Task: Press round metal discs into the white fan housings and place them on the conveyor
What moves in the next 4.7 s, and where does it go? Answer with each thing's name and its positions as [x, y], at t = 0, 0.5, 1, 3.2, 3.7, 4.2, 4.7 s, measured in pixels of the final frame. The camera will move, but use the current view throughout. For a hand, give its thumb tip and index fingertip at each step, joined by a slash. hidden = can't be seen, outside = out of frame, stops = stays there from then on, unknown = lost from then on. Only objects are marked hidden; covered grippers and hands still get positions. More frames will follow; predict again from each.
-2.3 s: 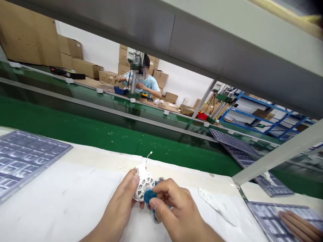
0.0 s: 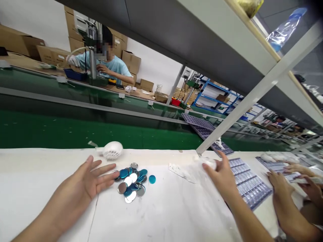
white fan housing: [113, 150] [124, 126] stops
white fan housing: [208, 164] [119, 177] [119, 187] hidden [107, 167] [109, 123] [109, 123]
white fan housing: hidden hidden hidden [234, 166] [235, 169] [133, 183] [122, 181]
round blue metal disc: [109, 151] [123, 123] hidden hidden hidden hidden hidden
round blue metal disc: [152, 179] [151, 179] [145, 194] hidden [102, 163] hidden hidden
left hand: [100, 157]/[107, 158] [112, 169]/[123, 177] [118, 174]/[128, 172] unknown
right hand: [203, 163]/[217, 153] [152, 175]/[150, 170] [146, 189]/[149, 191] [170, 172]/[167, 154] [232, 159]/[239, 158] [129, 194]/[141, 156] [142, 178]/[140, 175]

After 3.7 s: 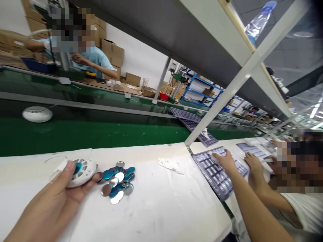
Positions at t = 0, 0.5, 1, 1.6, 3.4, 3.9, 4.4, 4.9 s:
white fan housing: [218, 157] [107, 187] [91, 187] [75, 191] [79, 213] [56, 172] [39, 142] [26, 119]
white fan housing: hidden hidden [212, 158] [212, 158] [212, 158] [210, 156] [209, 155] [77, 178]
round blue metal disc: hidden hidden [127, 174] [135, 167] [103, 214] hidden hidden hidden
left hand: [83, 163]/[88, 164] [102, 182]/[117, 177] [97, 177]/[109, 184] [92, 176]/[101, 189] [106, 199]/[112, 183] unknown
right hand: [215, 149]/[221, 147] [110, 197]/[124, 155] [128, 177]/[126, 175] [131, 169]/[128, 165] [102, 216]/[101, 187] [205, 147]/[211, 142] [202, 149]/[209, 145] [120, 160]/[110, 162]

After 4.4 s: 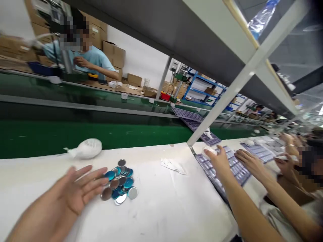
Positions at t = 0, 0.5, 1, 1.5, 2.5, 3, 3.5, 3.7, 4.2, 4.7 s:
white fan housing: [38, 146] [25, 123] stops
white fan housing: [211, 154] [78, 180] [69, 192] [94, 193] [83, 214] [87, 147] [88, 127] stops
white fan housing: hidden [220, 157] [220, 157] [220, 157] [220, 157] [220, 157] [198, 155] [129, 178] [83, 184] [90, 189]
round blue metal disc: [122, 163] [119, 163] [128, 169] [112, 196] [111, 218] [97, 159] [89, 124] stops
right hand: [204, 148]/[211, 144] [121, 161]/[111, 163] [125, 166]/[121, 167] [108, 197]/[98, 198] [94, 219]/[93, 189] [201, 144]/[205, 138] [191, 155]/[204, 144] [124, 193]/[142, 152] [127, 191]/[126, 190] [124, 181]/[121, 178]

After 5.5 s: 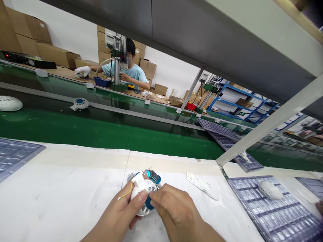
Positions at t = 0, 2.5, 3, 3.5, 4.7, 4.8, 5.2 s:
white fan housing: [143, 196] [153, 198] [113, 145] [88, 113] stops
white fan housing: [271, 190] [271, 190] [271, 190] [278, 182] [141, 188] stops
round blue metal disc: [149, 202] [143, 208] hidden hidden hidden hidden hidden
right hand: [156, 202]/[145, 205] [137, 232]/[141, 184] [202, 173]/[204, 157] [262, 177]/[275, 179] [162, 187]/[156, 186] [163, 187]/[155, 185] [167, 188]/[157, 186]

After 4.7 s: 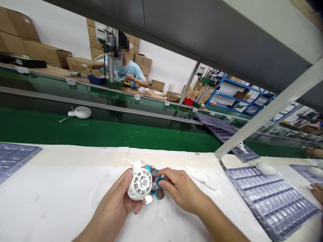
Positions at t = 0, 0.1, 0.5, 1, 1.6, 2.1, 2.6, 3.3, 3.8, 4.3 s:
white fan housing: [140, 184] [139, 183] [138, 183] [139, 185] [139, 185] [144, 189] [146, 192] [145, 212] [91, 152] [54, 111]
white fan housing: hidden hidden hidden hidden [261, 180] [261, 180] [261, 180] [261, 180] [237, 175] [223, 173]
round blue metal disc: [159, 182] [160, 180] [161, 182] [167, 176] [167, 181] [149, 193] [149, 195] [149, 219] [136, 162] [127, 126]
left hand: [133, 170]/[145, 174] [133, 170]/[145, 174] [133, 171]/[145, 175] [134, 171]/[145, 179] [136, 172]/[146, 176] [142, 179]/[145, 171] [153, 196]/[144, 173] [161, 219]/[157, 192] unknown
right hand: [161, 181]/[155, 181] [163, 182]/[155, 180] [166, 182]/[156, 181] [172, 181]/[163, 178] [165, 181]/[168, 180] [152, 194]/[151, 196] [147, 197]/[153, 180] [152, 222]/[141, 191] [245, 158]/[253, 154] [218, 171]/[233, 155]

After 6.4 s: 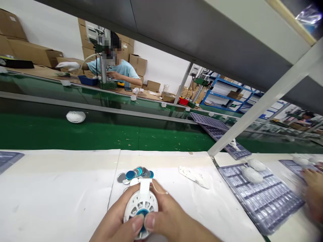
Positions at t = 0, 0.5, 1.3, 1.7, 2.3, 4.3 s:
white fan housing: [141, 210] [122, 169] [110, 142] [110, 142] [110, 142] hidden
white fan housing: [252, 175] [252, 175] [188, 183] [120, 180] [129, 194] [126, 131]
white fan housing: hidden hidden hidden hidden [239, 169] [251, 159]
round blue metal disc: [142, 218] hidden hidden hidden [80, 110] hidden
round blue metal disc: hidden hidden hidden [148, 174] [148, 198] [122, 134]
right hand: [146, 223]/[137, 189] [188, 177]/[188, 161] [188, 192]/[197, 158] [152, 181]/[141, 177] [145, 198]/[145, 195] [241, 158]/[257, 155]

